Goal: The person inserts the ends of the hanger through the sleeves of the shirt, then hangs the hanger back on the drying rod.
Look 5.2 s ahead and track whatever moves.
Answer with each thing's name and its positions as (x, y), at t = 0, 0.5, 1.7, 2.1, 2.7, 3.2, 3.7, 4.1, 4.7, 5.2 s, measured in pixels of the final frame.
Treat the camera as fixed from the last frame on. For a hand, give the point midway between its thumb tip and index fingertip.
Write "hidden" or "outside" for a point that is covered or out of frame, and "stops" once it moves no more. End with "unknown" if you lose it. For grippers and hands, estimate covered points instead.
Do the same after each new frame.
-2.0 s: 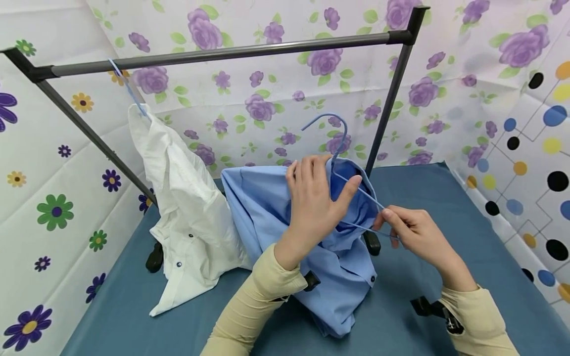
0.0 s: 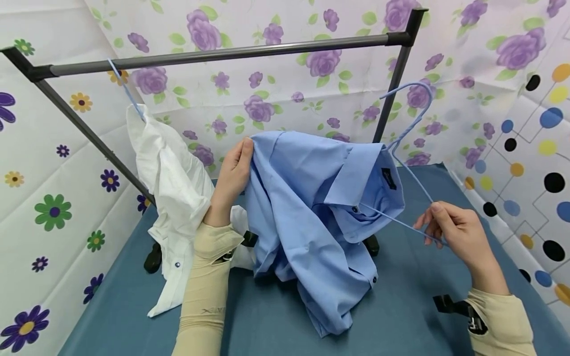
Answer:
light blue shirt: (312, 216) (312, 220) (312, 225) (312, 225) (311, 222) (310, 222) (309, 223) (308, 226) (305, 226) (304, 220)
blue wire hanger: (390, 155) (371, 151) (353, 146) (351, 144) (354, 144) (357, 142) (346, 147) (340, 148) (330, 148) (319, 137)
left hand: (251, 149) (272, 146) (308, 156) (321, 159) (326, 149) (315, 149) (312, 163) (309, 167) (300, 166) (289, 157)
right hand: (419, 216) (405, 211) (388, 204) (386, 203) (386, 203) (389, 203) (382, 205) (383, 196) (379, 189) (384, 188)

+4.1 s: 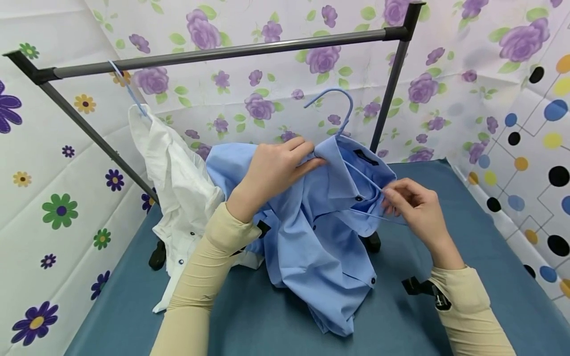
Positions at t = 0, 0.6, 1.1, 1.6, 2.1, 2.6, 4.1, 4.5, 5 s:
light blue shirt: (307, 222) (305, 223) (304, 217) (302, 213) (303, 213) (305, 216) (307, 204) (304, 207) (299, 205)
blue wire hanger: (338, 144) (329, 145) (317, 134) (299, 125) (295, 125) (301, 131) (225, 103) (234, 105) (220, 104)
left hand: (308, 164) (299, 163) (287, 155) (276, 148) (272, 146) (274, 151) (229, 140) (230, 145) (224, 141)
right hand: (382, 192) (379, 186) (384, 184) (388, 188) (387, 189) (400, 180) (384, 168) (398, 162) (401, 160)

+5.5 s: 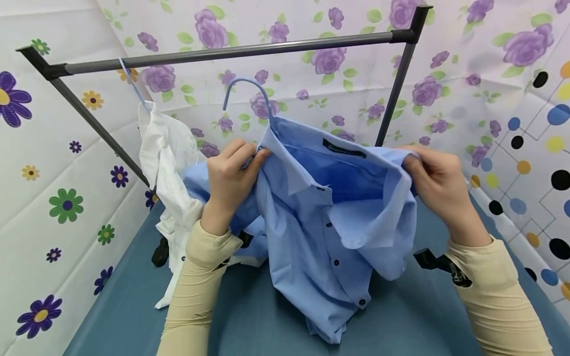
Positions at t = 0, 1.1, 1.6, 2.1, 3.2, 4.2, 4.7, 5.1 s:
light blue shirt: (316, 220) (320, 231) (322, 227) (327, 220) (327, 237) (327, 232) (324, 227) (324, 227)
blue wire hanger: (272, 123) (328, 145) (371, 141) (407, 135) (374, 156) (362, 148) (334, 138) (337, 138)
left hand: (260, 156) (306, 180) (261, 154) (224, 154) (258, 188) (278, 181) (256, 169) (259, 171)
right hand: (389, 156) (360, 188) (389, 172) (423, 166) (397, 179) (387, 169) (402, 173) (404, 186)

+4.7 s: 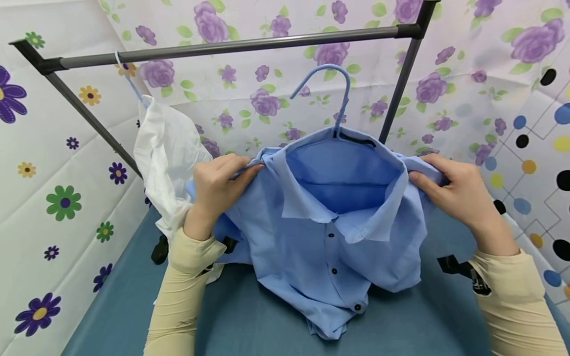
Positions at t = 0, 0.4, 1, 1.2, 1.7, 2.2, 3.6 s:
light blue shirt: (325, 227) (325, 228) (324, 234) (323, 235) (324, 235) (326, 234) (372, 165)
blue wire hanger: (337, 136) (339, 136) (351, 149) (350, 150) (343, 151) (341, 147) (474, 46)
left hand: (256, 168) (259, 170) (273, 180) (270, 183) (260, 182) (260, 180) (279, 188)
right hand: (405, 173) (407, 186) (392, 185) (388, 177) (404, 184) (406, 197) (501, 158)

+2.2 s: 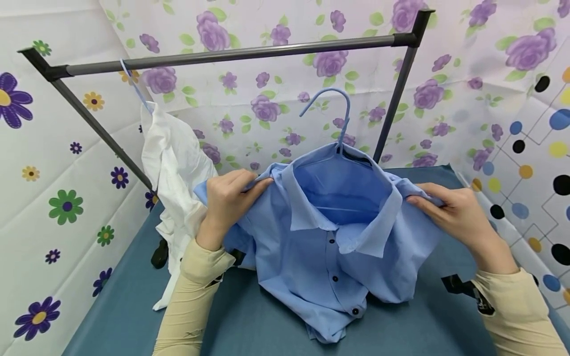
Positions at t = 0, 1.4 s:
light blue shirt: (325, 237) (370, 169)
blue wire hanger: (339, 151) (467, 54)
left hand: (260, 184) (279, 192)
right hand: (404, 200) (495, 161)

